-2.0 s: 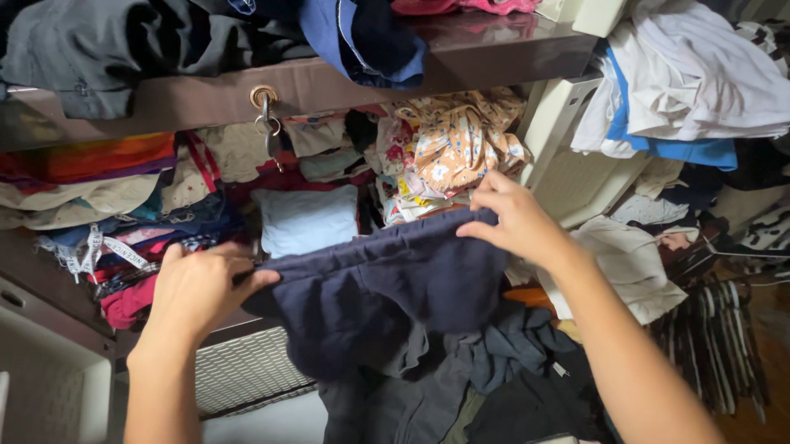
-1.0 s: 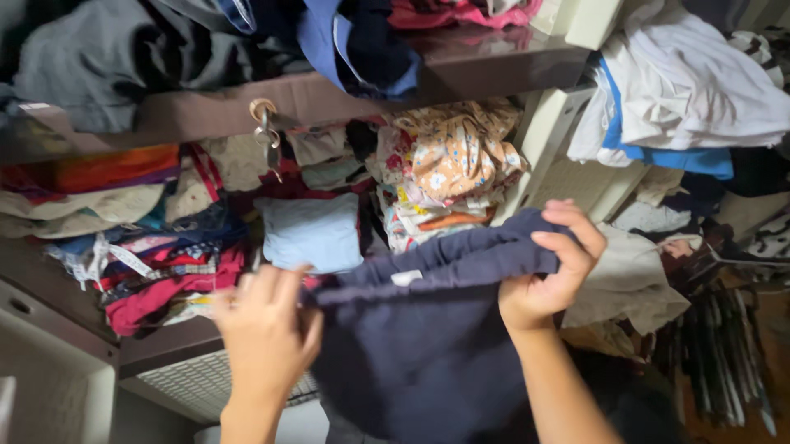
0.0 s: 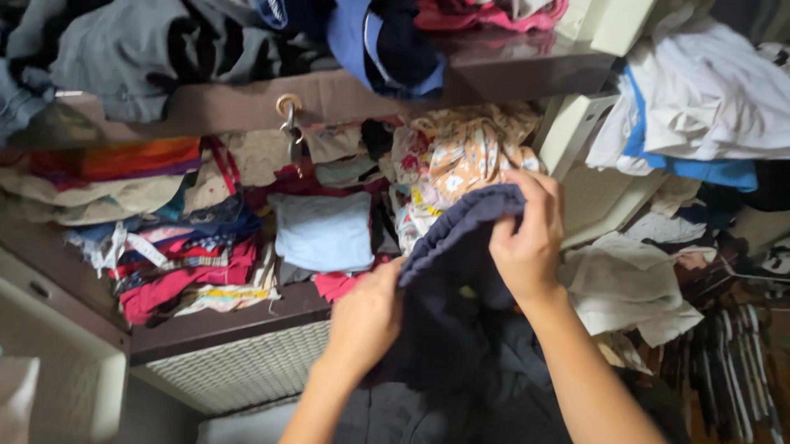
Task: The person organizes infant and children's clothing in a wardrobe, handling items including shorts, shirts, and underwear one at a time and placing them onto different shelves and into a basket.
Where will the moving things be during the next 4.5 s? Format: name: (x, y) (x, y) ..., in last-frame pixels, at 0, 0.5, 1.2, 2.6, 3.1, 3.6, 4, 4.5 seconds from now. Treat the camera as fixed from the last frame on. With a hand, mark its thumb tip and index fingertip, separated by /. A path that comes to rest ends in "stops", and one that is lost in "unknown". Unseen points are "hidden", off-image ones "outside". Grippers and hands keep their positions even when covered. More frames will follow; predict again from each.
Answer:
navy blue shorts: (447, 284) (423, 310) (432, 333) (489, 305) (503, 287) (637, 365) (743, 286) outside
left hand: (397, 296)/(404, 259) (441, 301)/(457, 290) (443, 263)/(451, 227) (428, 298)/(418, 270) (433, 288)/(422, 256) (620, 343)/(585, 231) (708, 282)/(682, 211) outside
right hand: (513, 202)/(511, 169) (441, 218)/(427, 198) (464, 322)/(463, 264) (557, 288)/(555, 257) (606, 268)/(616, 235) (646, 275)/(660, 248) (641, 365)/(744, 298) outside

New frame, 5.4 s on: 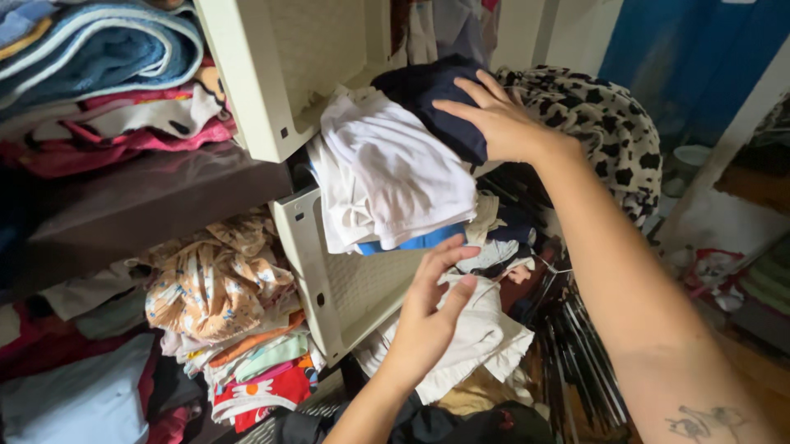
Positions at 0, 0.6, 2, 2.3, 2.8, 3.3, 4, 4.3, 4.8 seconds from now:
navy blue shorts: (438, 101) (458, 101) stops
black shorts with pale pink panels and red trim: (488, 427) (488, 427) outside (264, 431) outside outside (326, 432) (344, 425) (337, 420)
left hand: (473, 281)/(477, 254) (422, 284)/(431, 263) (328, 423)/(319, 350) (262, 363)/(273, 337) (215, 392)/(209, 350) (163, 423)/(182, 407) (306, 401)/(304, 319) (290, 379)/(313, 336) (257, 379)/(296, 349)
right hand: (489, 154)/(437, 106) (507, 158)/(524, 99) (307, 364)/(325, 337) outside/(254, 429) (398, 351)/(401, 329) (448, 377)/(437, 360) (346, 397)/(331, 367) (394, 387)/(402, 346) (391, 344)/(378, 347)

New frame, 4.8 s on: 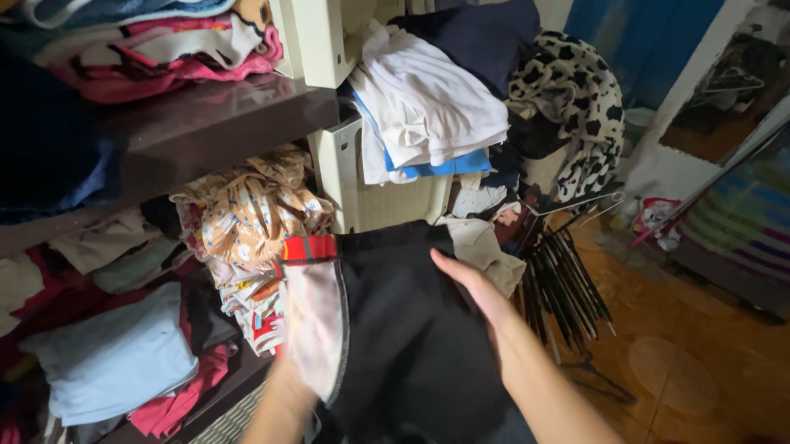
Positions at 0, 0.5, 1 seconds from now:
black shorts with pale pink panels and red trim: (395, 327) (376, 332) (387, 310)
left hand: (325, 293)/(352, 270) (329, 309)/(329, 301) (312, 281)/(308, 280)
right hand: (437, 258)/(419, 267) (431, 306)/(421, 275) (452, 262)/(461, 239)

